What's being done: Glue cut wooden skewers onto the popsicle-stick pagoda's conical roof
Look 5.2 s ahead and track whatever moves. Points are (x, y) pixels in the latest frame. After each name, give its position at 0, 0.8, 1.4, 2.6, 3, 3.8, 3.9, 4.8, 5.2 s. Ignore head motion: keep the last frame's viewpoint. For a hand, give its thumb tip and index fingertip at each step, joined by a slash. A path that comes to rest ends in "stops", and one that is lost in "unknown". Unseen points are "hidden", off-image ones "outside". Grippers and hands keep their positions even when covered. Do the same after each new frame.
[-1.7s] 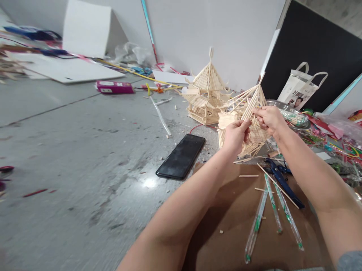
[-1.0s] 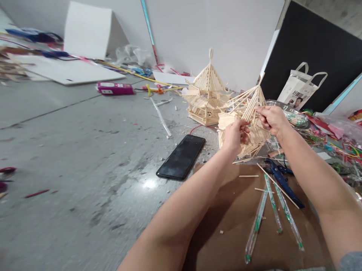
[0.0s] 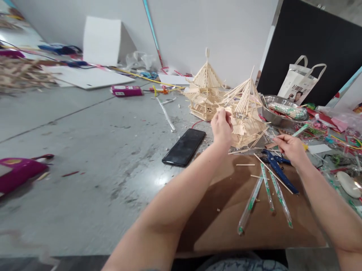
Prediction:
chopsticks in clear and green wrapper: (250, 205) (250, 207) (277, 226) stops
cut wooden skewer: hidden hidden hidden hidden (241, 144) (255, 131) (255, 129) (247, 111) (236, 120)
left hand: (224, 110)/(229, 117) (248, 167)/(246, 168) (246, 165)/(243, 165) (243, 152)/(241, 154) (243, 152)/(241, 153) (255, 133)/(252, 139) (254, 132)/(252, 137) (244, 115)/(243, 121) (234, 122)/(235, 128)
right hand: (273, 139)/(273, 142) (258, 173)/(257, 173) (269, 162)/(270, 164) (268, 161)/(266, 163) (268, 161)/(266, 164) (251, 123)/(257, 129) (251, 118)/(258, 125) (246, 99)/(251, 107) (255, 113)/(259, 116)

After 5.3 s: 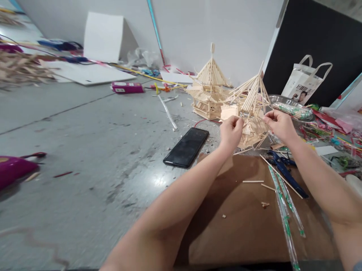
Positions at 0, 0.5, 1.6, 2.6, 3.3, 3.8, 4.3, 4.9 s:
cut wooden skewer: (244, 119) (244, 122) (255, 110) (253, 105) stops
left hand: (241, 120)/(242, 125) (241, 129)/(240, 129) (257, 114)/(253, 119) (252, 110)/(250, 117) stops
right hand: (263, 118)/(265, 119) (261, 124)/(262, 126) (252, 107)/(257, 110) (253, 104)/(258, 96) stops

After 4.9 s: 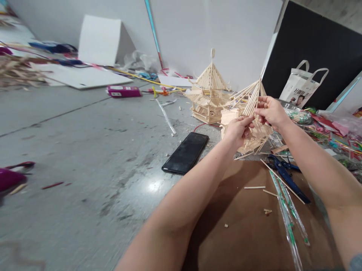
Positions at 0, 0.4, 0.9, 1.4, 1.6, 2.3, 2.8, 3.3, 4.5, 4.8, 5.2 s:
yellow hot glue gun: hidden hidden hidden hidden hidden (307, 149) (307, 149) (307, 149) (305, 149) (318, 141) (341, 126)
right hand: (254, 110)/(257, 101) (254, 111)/(257, 101) (255, 111)/(257, 101) (258, 110)/(263, 101) (267, 115)/(269, 110) (305, 159)/(305, 161) (301, 162)/(302, 161) (293, 170)/(295, 173) (307, 153)/(307, 157) unknown

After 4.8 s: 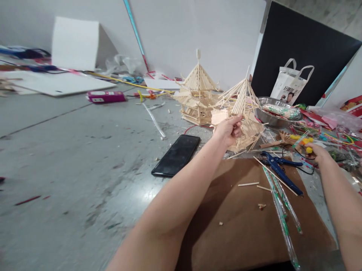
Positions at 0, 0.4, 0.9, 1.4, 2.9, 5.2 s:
yellow hot glue gun: (308, 135) (328, 119) (328, 106) (291, 105) (277, 107) (272, 106)
left hand: (242, 116)/(239, 120) (243, 114)/(240, 119) (245, 115)/(239, 120) (243, 115)/(239, 120) (245, 120)/(240, 126) (245, 121)/(241, 127)

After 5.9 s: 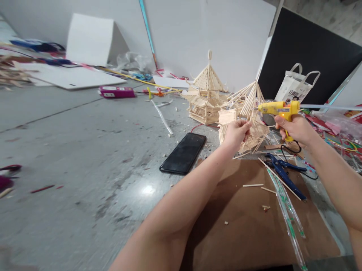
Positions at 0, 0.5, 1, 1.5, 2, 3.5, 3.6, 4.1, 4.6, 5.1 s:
yellow hot glue gun: (283, 112) (294, 118) (303, 141) (305, 147) hidden hidden hidden hidden hidden hidden
left hand: (253, 122)/(249, 128) (251, 120)/(250, 125) (251, 117)/(248, 121) stops
right hand: (274, 118)/(277, 124) (289, 122)/(286, 128) (298, 140)/(298, 145) (302, 145)/(301, 151) unknown

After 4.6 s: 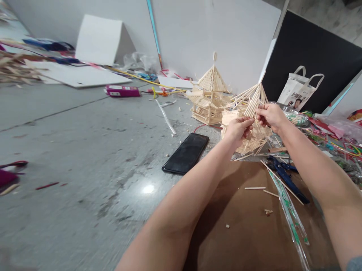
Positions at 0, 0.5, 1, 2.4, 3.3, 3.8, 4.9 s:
black smartphone: (186, 154) (186, 154) (186, 154) (186, 154) (186, 154) (190, 152) (197, 144)
left hand: (255, 120)/(251, 123) (254, 118)/(251, 124) (255, 117)/(252, 123) (251, 120)/(246, 131) (233, 142)/(233, 139) (207, 150)/(196, 142) (211, 145)/(198, 130)
right hand: (255, 110)/(258, 113) (255, 111)/(258, 113) (255, 111)/(258, 113) (287, 134)/(287, 143) (284, 165)/(282, 168) stops

